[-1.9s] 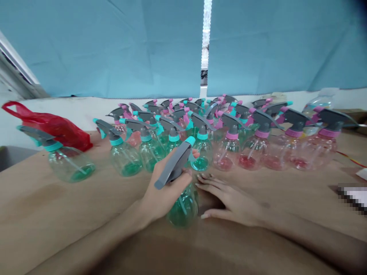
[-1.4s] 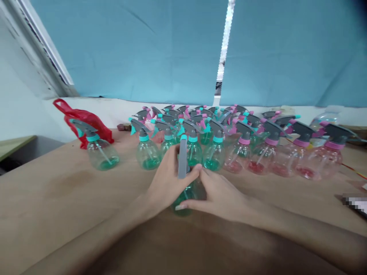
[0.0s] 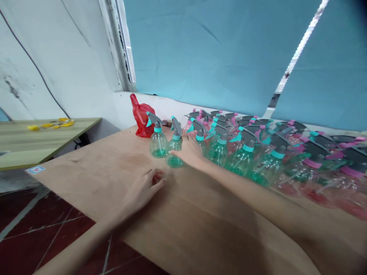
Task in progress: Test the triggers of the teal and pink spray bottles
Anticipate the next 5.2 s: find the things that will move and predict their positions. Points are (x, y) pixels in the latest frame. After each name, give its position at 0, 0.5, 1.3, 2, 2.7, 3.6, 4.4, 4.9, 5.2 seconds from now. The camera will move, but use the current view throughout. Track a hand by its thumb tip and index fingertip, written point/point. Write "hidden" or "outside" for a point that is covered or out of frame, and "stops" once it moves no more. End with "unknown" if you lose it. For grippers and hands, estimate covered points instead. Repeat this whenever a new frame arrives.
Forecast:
teal spray bottle with grey head: (199, 141) (199, 141) (198, 144) (222, 173) (320, 216) (292, 203) (291, 197) stops
left hand: (164, 178)/(164, 176) (170, 177)/(170, 175) (206, 148)/(189, 141) (231, 185)/(209, 169) (331, 242)/(303, 196) (306, 187)/(311, 176) (302, 181)/(302, 171) (309, 182)/(304, 167) (309, 181)/(308, 168)
right hand: (171, 151)/(180, 139) (172, 149)/(181, 137) (244, 188)/(241, 184) (252, 193)/(247, 165) (326, 230)/(310, 177) (291, 239)/(272, 192) (292, 238)/(271, 196) unknown

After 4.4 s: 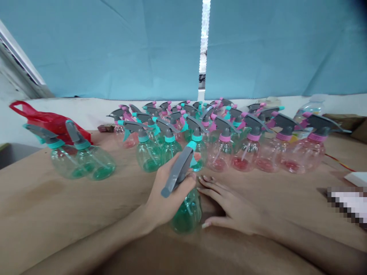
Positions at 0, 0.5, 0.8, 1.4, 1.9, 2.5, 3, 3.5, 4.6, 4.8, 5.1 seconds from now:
left hand: (192, 176)/(198, 162) (195, 176)/(201, 157) (195, 175)/(202, 157) (195, 173)/(200, 156) (197, 173)/(202, 159) (190, 177)/(198, 176) (193, 172)/(197, 159) (194, 170)/(200, 157) (194, 170)/(200, 155) (194, 170)/(199, 155) (192, 175)/(202, 168)

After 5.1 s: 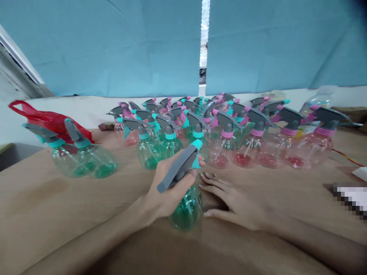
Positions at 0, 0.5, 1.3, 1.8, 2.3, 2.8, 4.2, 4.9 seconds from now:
left hand: (194, 172)/(204, 165) (193, 172)/(201, 166) (194, 169)/(198, 161) (196, 170)/(200, 163) (197, 172)/(203, 154) unknown

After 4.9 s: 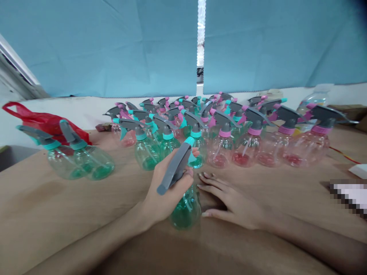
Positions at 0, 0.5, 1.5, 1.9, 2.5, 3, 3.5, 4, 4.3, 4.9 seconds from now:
teal spray bottle with grey head: (182, 191) (183, 190) (173, 200) (139, 194) (112, 174) (117, 161) (119, 155) (118, 151) stops
teal spray bottle with grey head: (144, 147) (144, 147) (144, 147) (144, 147) (144, 147) (144, 147) (144, 147) (144, 147) (144, 150) (140, 156)
left hand: (190, 172)/(197, 153) (192, 171)/(197, 152) (183, 178)/(189, 162) (147, 175)/(134, 154) (56, 174)/(57, 159) (93, 171)/(81, 163) (93, 167)/(80, 162) (104, 171)/(91, 163) (124, 162)/(105, 154) (124, 159)/(105, 152)

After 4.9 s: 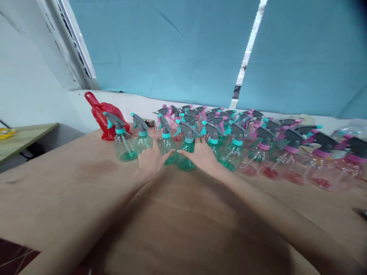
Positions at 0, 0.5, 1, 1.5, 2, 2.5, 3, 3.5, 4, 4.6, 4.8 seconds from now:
teal spray bottle with grey head: (187, 149) (200, 175) (219, 188) (223, 180) (240, 180) (247, 183) (247, 180) (249, 180) (249, 180) (246, 182) (247, 182)
left hand: (174, 149)/(156, 141) (205, 170)/(187, 145) (230, 173)/(226, 149) (231, 164)/(233, 147) (248, 170)/(254, 163) (252, 172)/(258, 160) (254, 170)/(259, 153) (256, 170)/(262, 153) (257, 170)/(263, 153) (254, 172)/(261, 163) (255, 172)/(258, 169)
right hand: (180, 150)/(193, 142) (191, 182)/(205, 167) (233, 208)/(224, 178) (237, 193)/(229, 184) (246, 203)/(238, 185) (247, 201)/(238, 186) stops

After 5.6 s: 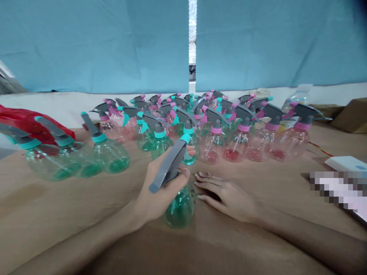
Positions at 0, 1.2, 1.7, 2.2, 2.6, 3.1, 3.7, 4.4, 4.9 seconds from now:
left hand: (188, 171)/(195, 149) (187, 171)/(192, 152) (187, 170)/(194, 153) (184, 174)/(187, 167) (184, 171)/(191, 156) (187, 170)/(191, 158) (187, 171)/(193, 153) (187, 170)/(192, 153) (184, 172)/(187, 167)

